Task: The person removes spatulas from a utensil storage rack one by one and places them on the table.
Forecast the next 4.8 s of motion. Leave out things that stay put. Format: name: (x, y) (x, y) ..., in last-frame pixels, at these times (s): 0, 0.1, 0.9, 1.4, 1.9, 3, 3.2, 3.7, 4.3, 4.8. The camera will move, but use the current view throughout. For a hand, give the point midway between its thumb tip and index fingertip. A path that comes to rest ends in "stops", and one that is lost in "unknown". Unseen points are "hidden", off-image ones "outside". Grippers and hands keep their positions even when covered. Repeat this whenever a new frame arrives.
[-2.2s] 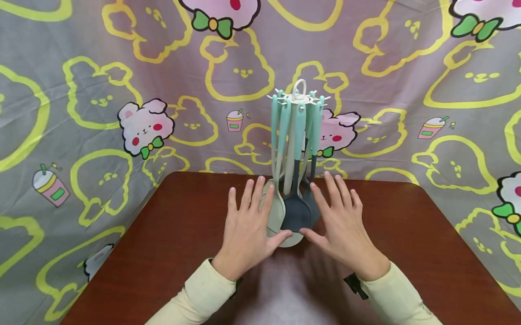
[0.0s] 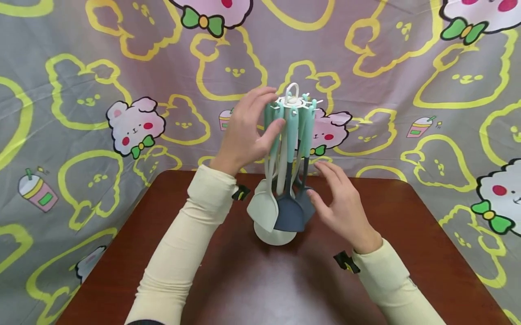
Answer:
right hand: (312, 179) (309, 175) (324, 167) (319, 159) (315, 151) (307, 143) (305, 147) (304, 153) (303, 156) (303, 160)

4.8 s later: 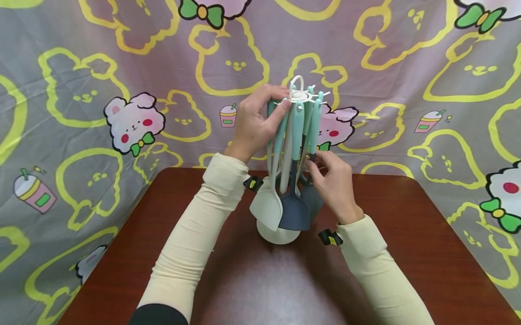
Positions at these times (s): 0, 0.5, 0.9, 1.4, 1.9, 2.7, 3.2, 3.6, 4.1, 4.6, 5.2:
dark spatula with mint handle: (313, 158) (313, 158) (314, 157) (315, 157) (316, 157) (317, 157) (319, 155) (320, 155) (322, 155) stops
right hand: (308, 158) (308, 159) (308, 159) (309, 159) (310, 160) (312, 159) (314, 158) (314, 157) (316, 158) (319, 157) (322, 157)

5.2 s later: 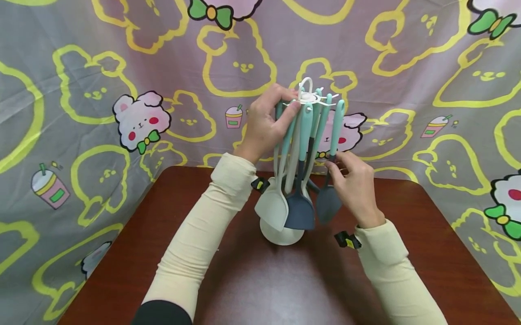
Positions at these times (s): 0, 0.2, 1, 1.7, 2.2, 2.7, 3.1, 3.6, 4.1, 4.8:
dark spatula with mint handle: (332, 160) (334, 159) (349, 160) (357, 167) (367, 165) (372, 163) (374, 165) (377, 167) (379, 170) (388, 173)
right hand: (328, 160) (329, 159) (344, 160) (353, 165) (363, 165) (369, 163) (369, 165) (374, 167) (377, 168) (386, 171)

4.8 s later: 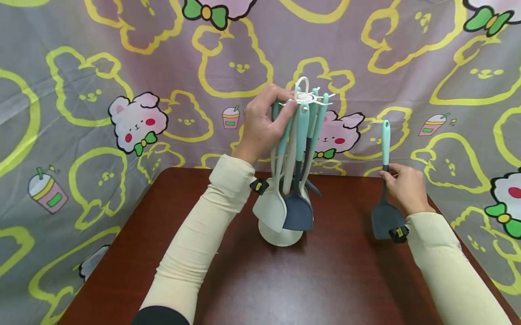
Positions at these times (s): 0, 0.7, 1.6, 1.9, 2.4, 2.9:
dark spatula with mint handle: (385, 172) (387, 178) (392, 185) (394, 186) (392, 190) (390, 195)
right hand: (383, 171) (386, 175) (391, 184) (393, 187) (393, 190) (393, 198)

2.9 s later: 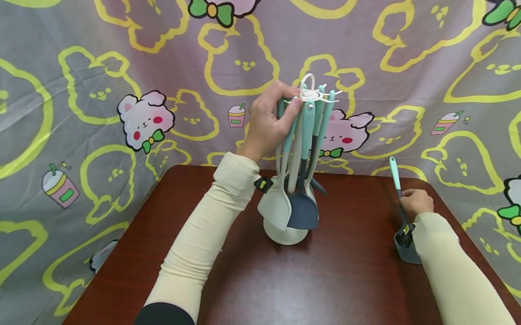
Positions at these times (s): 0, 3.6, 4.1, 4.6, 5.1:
dark spatula with mint handle: (400, 197) hidden hidden (402, 216) (402, 216)

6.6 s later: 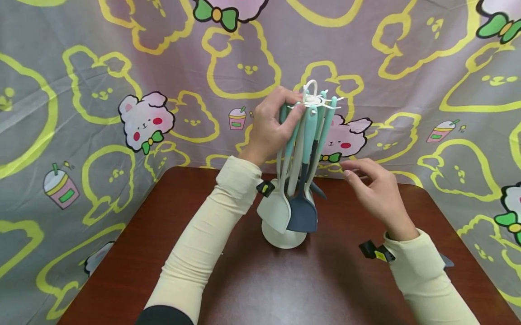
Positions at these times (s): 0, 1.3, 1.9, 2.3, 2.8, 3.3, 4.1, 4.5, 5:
wide navy spatula with mint handle: (304, 172) (304, 172) (307, 173) (309, 173) (311, 174) (312, 175) stops
right hand: (343, 168) (303, 164) (301, 173) (304, 172) (305, 173) (306, 173) (307, 174) (305, 173) (306, 178)

